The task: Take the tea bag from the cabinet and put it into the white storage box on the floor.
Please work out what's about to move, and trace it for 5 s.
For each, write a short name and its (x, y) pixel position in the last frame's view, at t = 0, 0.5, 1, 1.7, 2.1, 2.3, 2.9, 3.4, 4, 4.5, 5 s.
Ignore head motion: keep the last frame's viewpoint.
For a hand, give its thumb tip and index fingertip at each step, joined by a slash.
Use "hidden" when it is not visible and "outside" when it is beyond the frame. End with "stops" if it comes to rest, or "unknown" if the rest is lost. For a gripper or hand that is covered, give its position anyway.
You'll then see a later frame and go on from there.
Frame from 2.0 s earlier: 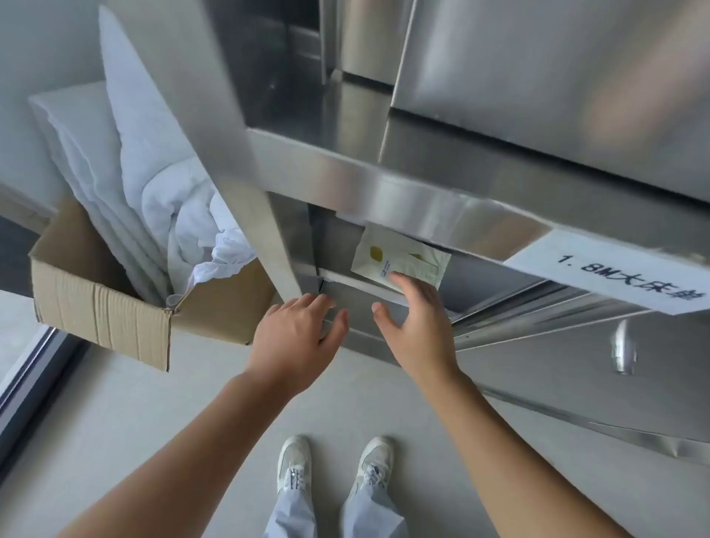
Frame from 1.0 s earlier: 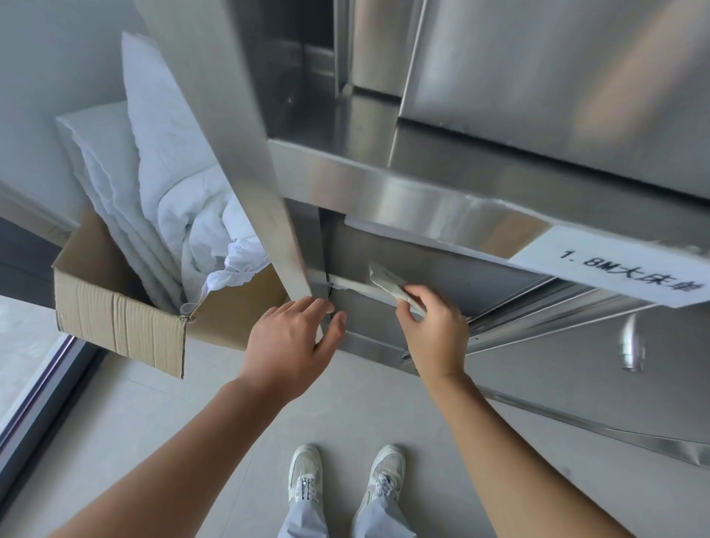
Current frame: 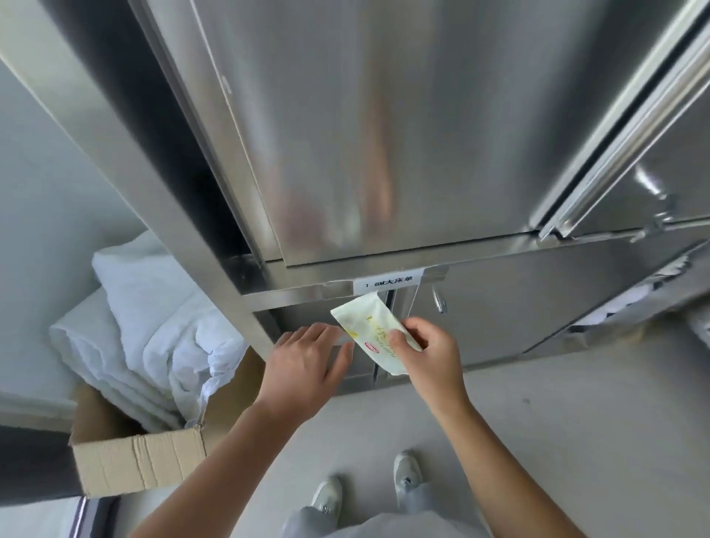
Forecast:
pale yellow tea bag packet: (375, 332) (623, 489) hidden hidden hidden hidden hidden hidden hidden outside outside
left hand: (344, 342)/(340, 342) (541, 413)/(516, 390) unknown
right hand: (394, 334)/(396, 342) (623, 484)/(616, 488) unknown

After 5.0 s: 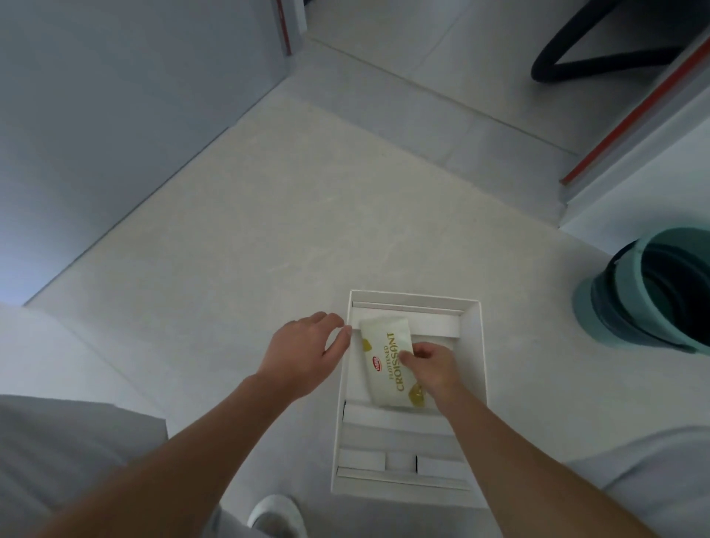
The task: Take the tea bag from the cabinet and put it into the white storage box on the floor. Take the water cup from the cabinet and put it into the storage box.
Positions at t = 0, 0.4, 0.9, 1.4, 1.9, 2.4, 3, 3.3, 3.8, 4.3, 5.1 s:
pale yellow tea bag packet: (392, 362) (374, 358) (375, 360) (404, 372) (404, 372) (404, 372) hidden hidden hidden hidden hidden
left hand: (346, 327)/(343, 327) (340, 326)/(339, 329) (347, 328)/(344, 330) (356, 288)/(353, 289) (396, 74)/(372, 98) unknown
right hand: (402, 355)/(401, 353) (389, 360)/(390, 359) (390, 366)/(389, 363) (409, 320)/(412, 312) (512, 125)/(517, 101) unknown

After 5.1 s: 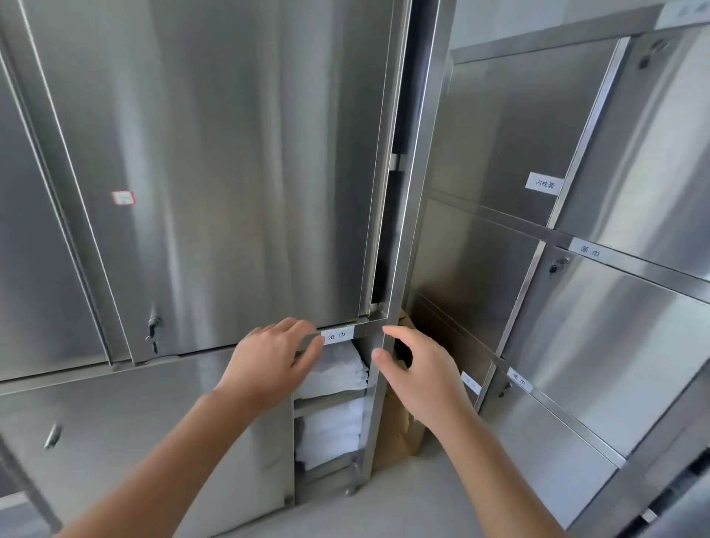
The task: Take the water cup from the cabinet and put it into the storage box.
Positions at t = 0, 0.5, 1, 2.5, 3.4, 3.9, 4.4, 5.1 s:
stainless steel sliding cabinet door: (233, 177) (233, 177) (233, 177) (117, 179) (188, 201) stops
left hand: (317, 337)/(315, 335) (351, 267)/(344, 267) (352, 264)/(341, 264) (237, 274)/(225, 280) (256, 264)/(247, 271) (334, 256)/(326, 261) (325, 258)/(315, 264) (315, 270)/(309, 277)
right hand: (379, 346)/(383, 321) (388, 269)/(390, 256) (378, 255)/(380, 240) (252, 265)/(258, 238) (281, 270)/(279, 252) (359, 258)/(360, 245) (341, 270)/(350, 254) (326, 272)/(336, 255)

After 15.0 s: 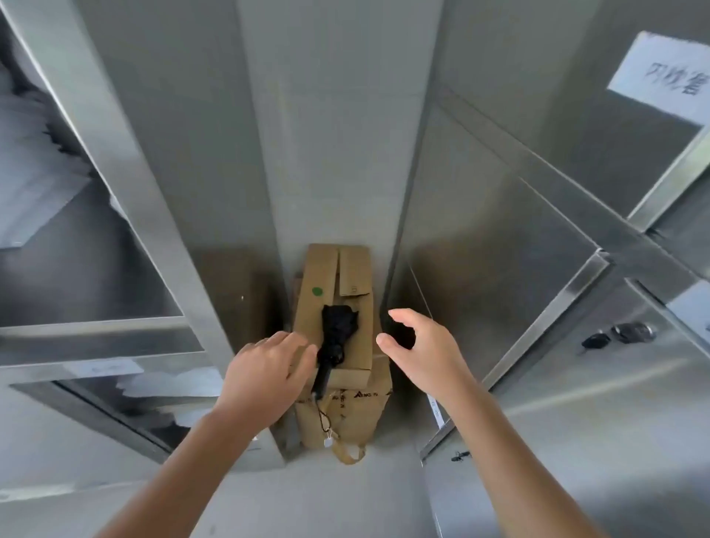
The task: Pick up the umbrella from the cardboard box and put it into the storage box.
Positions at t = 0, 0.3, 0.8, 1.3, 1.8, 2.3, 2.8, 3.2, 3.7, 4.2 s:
black folded umbrella: (334, 344) (334, 344) (334, 344) (331, 343) (331, 336) (326, 294) (329, 310) (326, 327) (195, 497) hidden
left hand: (312, 347)/(310, 350) (282, 343)/(279, 349) (301, 326)/(298, 334) (308, 312)/(305, 325) (305, 315)/(303, 326) (306, 299)/(307, 309) (288, 331)/(291, 338) (269, 364)/(272, 366) outside unknown
right hand: (380, 334)/(387, 308) (331, 321)/(333, 297) (332, 330)/(330, 310) (343, 340)/(321, 323) (340, 341)/(330, 327) (329, 308)/(332, 304) (324, 330)/(333, 322) (320, 352)/(326, 340) (206, 537)/(217, 513) unknown

